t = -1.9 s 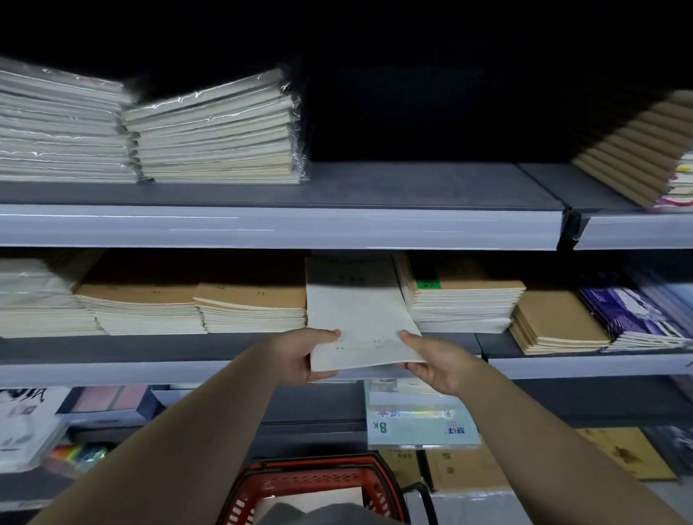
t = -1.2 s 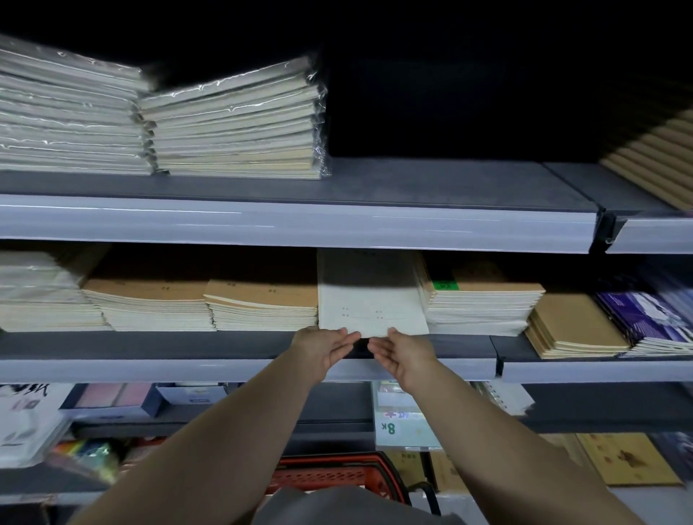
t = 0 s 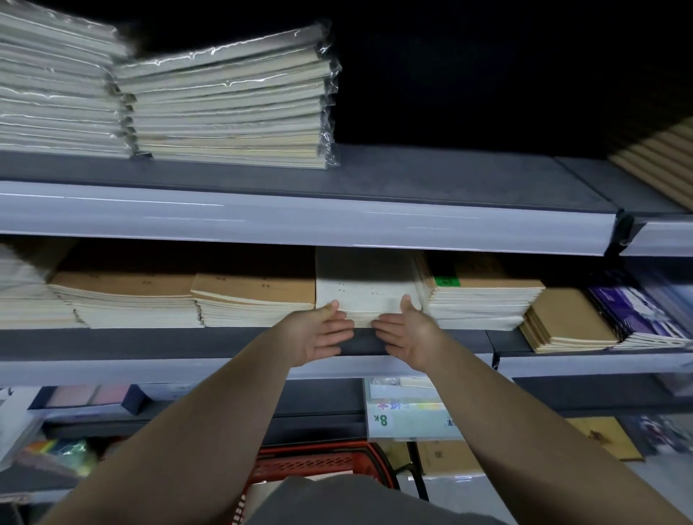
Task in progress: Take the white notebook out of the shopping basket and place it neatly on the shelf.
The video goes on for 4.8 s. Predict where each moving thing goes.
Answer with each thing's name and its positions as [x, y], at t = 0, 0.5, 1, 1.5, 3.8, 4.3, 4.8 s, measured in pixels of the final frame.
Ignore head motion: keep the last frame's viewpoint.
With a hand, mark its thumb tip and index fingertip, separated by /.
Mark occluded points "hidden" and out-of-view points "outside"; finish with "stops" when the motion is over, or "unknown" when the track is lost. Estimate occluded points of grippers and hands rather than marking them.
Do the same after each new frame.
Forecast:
white notebook: [292, 486] [292, 486] [292, 486] [292, 486] hidden hidden [331, 497]
left hand: [340, 300]/[349, 317] [272, 303]/[321, 331] [245, 385]/[300, 409] [204, 518]/[272, 523] unknown
right hand: [402, 295]/[374, 321] [446, 331]/[391, 345] [453, 412]/[395, 423] [440, 518]/outside unknown

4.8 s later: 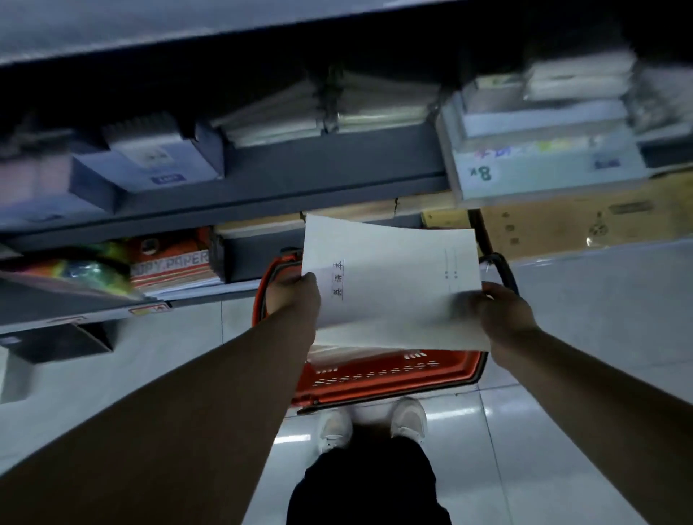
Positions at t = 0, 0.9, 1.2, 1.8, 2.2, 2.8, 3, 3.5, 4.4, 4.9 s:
white notebook: [394, 286] [563, 211] outside hidden hidden outside outside outside outside outside
left hand: [309, 266]/[305, 261] [392, 164]/[389, 163] [443, 72]/[446, 74] unknown
right hand: [476, 301]/[460, 292] [660, 375]/[639, 324] outside unknown

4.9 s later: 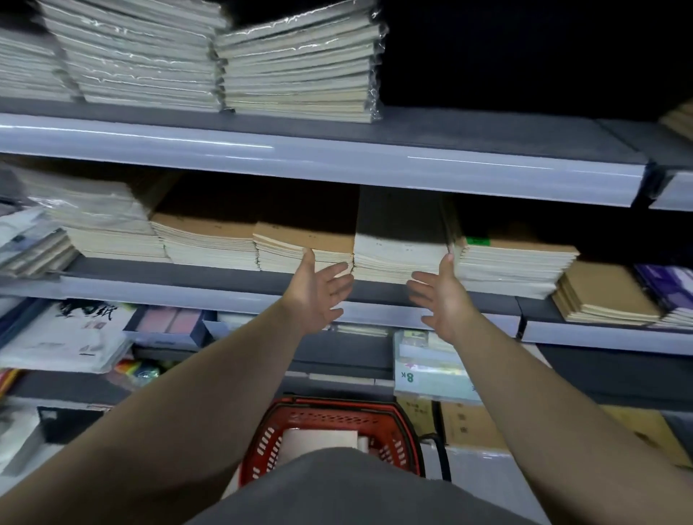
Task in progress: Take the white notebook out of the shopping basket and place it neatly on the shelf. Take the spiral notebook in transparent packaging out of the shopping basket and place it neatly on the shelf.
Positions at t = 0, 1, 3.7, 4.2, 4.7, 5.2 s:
spiral notebook in transparent packaging: [319, 443] [319, 443] [323, 469] [308, 471] [253, 515] [187, 493]
left hand: [307, 246]/[348, 267] [265, 323]/[286, 343] [283, 476]/[284, 467] [256, 464]/[267, 450] [181, 462]/[199, 431] [111, 354]/[146, 336]
right hand: [449, 253]/[409, 275] [362, 375]/[342, 399] [370, 470]/[374, 464] [376, 481]/[369, 480] [393, 517]/[382, 501] [470, 452]/[451, 420]

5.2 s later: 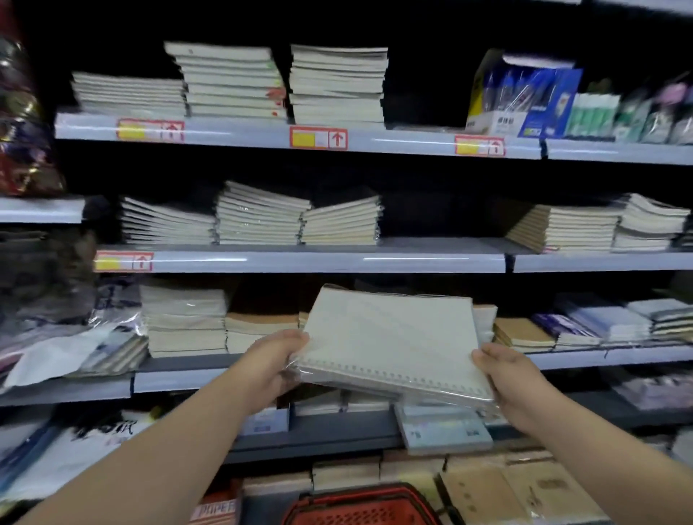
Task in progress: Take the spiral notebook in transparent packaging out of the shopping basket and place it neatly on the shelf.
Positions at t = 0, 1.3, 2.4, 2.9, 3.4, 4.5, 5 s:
spiral notebook in transparent packaging: [390, 344] [460, 240] [410, 224] [409, 224] [409, 225] [427, 233] hidden
left hand: [307, 340]/[313, 336] [447, 243]/[450, 244] [391, 234]/[390, 230] [397, 232]/[396, 229] [397, 215]/[393, 226] [387, 299]/[403, 323] [370, 360]/[385, 384]
right hand: [472, 353]/[460, 351] [467, 244]/[458, 254] [427, 225]/[426, 228] [421, 220]/[421, 226] [429, 208]/[416, 238] [468, 290]/[433, 317] [439, 350]/[415, 377]

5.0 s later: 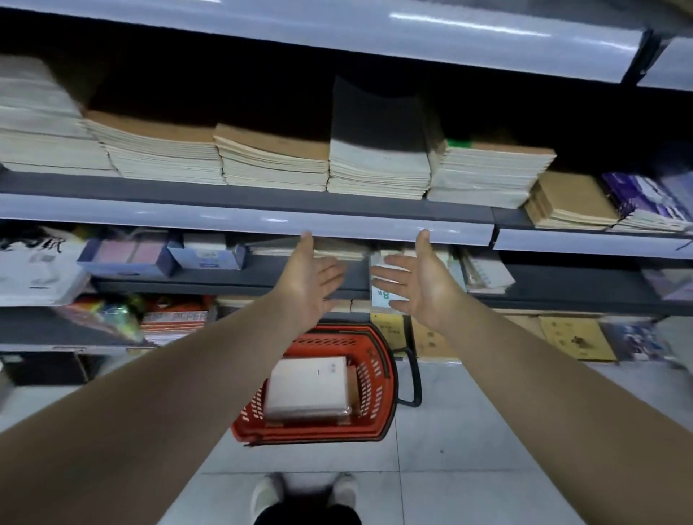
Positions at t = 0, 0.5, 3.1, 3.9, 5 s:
spiral notebook in transparent packaging: [307, 388] [307, 388] [307, 378] [306, 367] [350, 308]
left hand: [309, 230]/[336, 261] [291, 296]/[308, 319] [275, 389]/[263, 392] [298, 366]/[296, 368] [323, 281]/[302, 301]
right hand: [423, 228]/[380, 258] [362, 297]/[335, 320] [333, 382]/[334, 380] [355, 357]/[349, 367] [369, 355]/[369, 343]

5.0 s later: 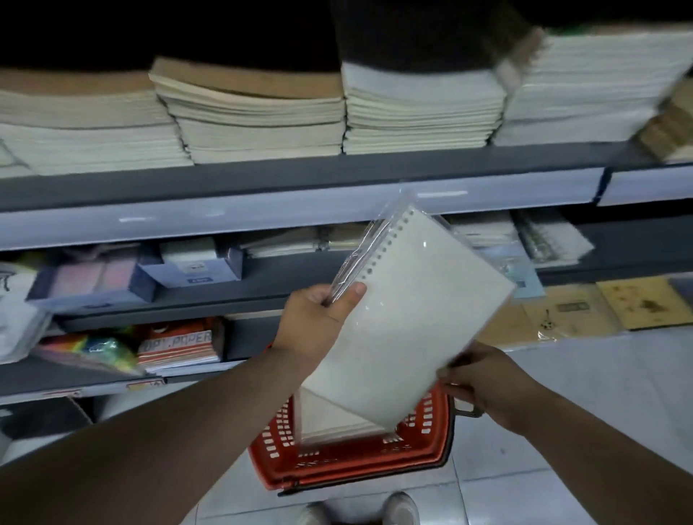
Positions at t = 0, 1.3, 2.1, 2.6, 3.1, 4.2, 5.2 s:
spiral notebook in transparent packaging: [403, 316] hidden hidden outside outside outside hidden

